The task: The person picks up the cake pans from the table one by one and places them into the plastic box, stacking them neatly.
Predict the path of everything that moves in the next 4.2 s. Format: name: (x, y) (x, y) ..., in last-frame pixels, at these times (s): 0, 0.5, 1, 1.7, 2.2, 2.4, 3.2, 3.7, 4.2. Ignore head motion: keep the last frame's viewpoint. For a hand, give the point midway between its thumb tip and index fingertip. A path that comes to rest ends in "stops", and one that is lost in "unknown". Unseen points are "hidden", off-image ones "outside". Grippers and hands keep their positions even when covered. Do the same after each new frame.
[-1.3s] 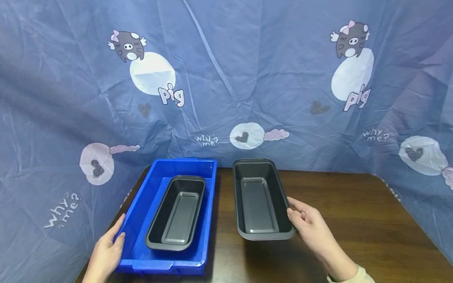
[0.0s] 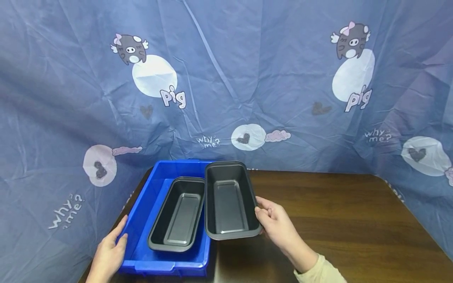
dark metal loaf pan: (231, 200) (225, 201) (220, 201) (210, 202) (199, 203) (194, 203) (186, 206) (183, 207) (181, 207)
right hand: (251, 200) (245, 201) (241, 200) (231, 200) (219, 200) (216, 201) (209, 203) (202, 204) (201, 204)

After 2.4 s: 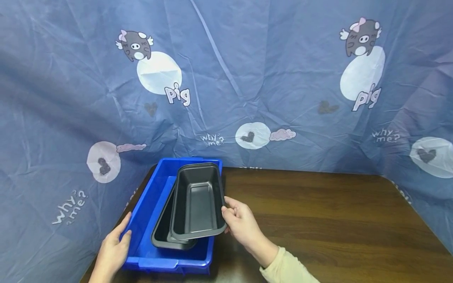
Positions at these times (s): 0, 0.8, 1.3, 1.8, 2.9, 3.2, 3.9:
dark metal loaf pan: (198, 201) (189, 205) (186, 205) (185, 205) (183, 210) stops
right hand: (220, 199) (212, 202) (206, 202) (205, 203) (199, 220) (199, 221) (203, 209)

